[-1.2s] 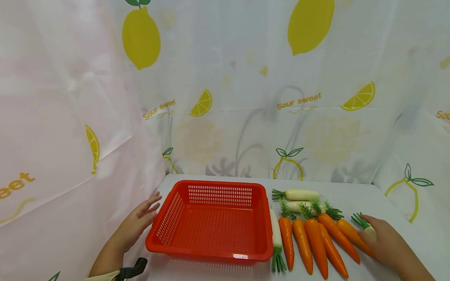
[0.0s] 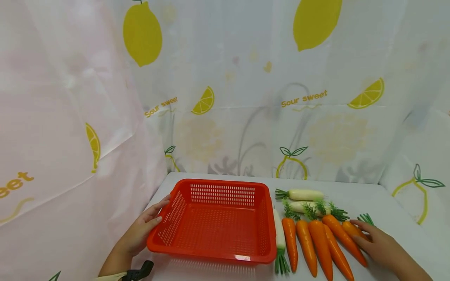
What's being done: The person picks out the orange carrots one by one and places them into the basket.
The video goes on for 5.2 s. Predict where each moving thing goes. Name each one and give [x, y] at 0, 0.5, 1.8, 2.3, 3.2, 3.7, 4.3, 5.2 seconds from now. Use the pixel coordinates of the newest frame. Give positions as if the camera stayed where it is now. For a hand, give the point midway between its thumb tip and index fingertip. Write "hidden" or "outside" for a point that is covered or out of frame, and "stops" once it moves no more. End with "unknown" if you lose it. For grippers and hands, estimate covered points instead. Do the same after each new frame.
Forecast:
light orange carrot: [356, 234] [357, 238] [363, 247] [363, 248] [362, 244] [347, 232] [332, 234] [311, 232]
right hand: [346, 230] [349, 235] [353, 240] [353, 241] [352, 231] [344, 217] [326, 218] [306, 217]

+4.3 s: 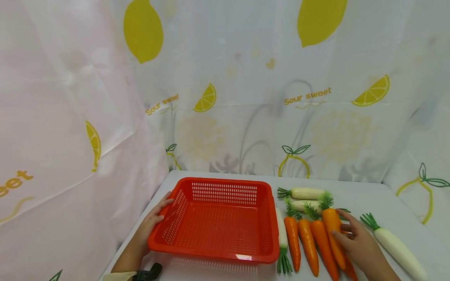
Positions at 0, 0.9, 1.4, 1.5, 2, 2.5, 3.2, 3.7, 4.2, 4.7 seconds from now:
light orange carrot: [335, 233] [313, 232] [299, 226] [296, 225] [282, 221] [266, 222] [251, 219] [240, 213] [227, 210] [219, 206]
right hand: [329, 217] [309, 216] [294, 210] [292, 209] [278, 206] [261, 206] [244, 205] [235, 197] [222, 195] [212, 197]

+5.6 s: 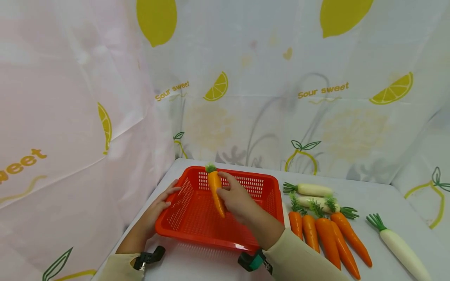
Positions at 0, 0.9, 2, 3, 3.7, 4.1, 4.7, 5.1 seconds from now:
light orange carrot: [217, 193] [203, 193] [193, 211] stops
right hand: [212, 180] [199, 183] [197, 198] [195, 199] [204, 204] [212, 204] [234, 206] [246, 204]

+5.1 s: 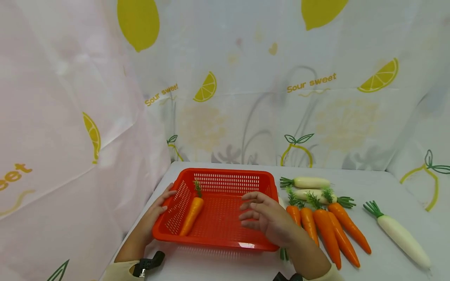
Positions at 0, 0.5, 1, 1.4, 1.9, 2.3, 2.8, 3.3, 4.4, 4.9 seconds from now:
right hand: [242, 202] [270, 200] [279, 207] [288, 214] [307, 209] [320, 208] [331, 212] [341, 216] [343, 226] [342, 224]

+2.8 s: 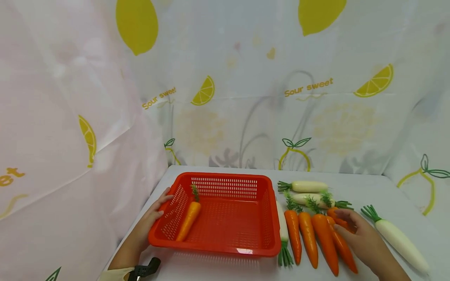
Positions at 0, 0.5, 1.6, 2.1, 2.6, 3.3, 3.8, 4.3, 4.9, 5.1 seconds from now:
deep orange carrot: [340, 219] [345, 225] [346, 231] [346, 234] [346, 229] [340, 223] [336, 221] [329, 223] [316, 225] [312, 226]
right hand: [329, 217] [339, 221] [341, 231] [340, 228] [345, 220] [342, 214] [339, 212] [331, 212] [317, 215] [314, 215]

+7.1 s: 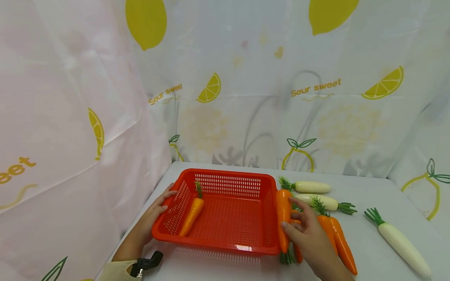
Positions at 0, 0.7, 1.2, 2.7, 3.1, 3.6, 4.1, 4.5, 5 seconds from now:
deep orange carrot: [283, 218] [272, 213] [263, 211] [229, 214] [224, 211] [218, 204] [210, 201] stops
right hand: [282, 208] [270, 204] [259, 202] [225, 204] [220, 200] [213, 195] [205, 192] stops

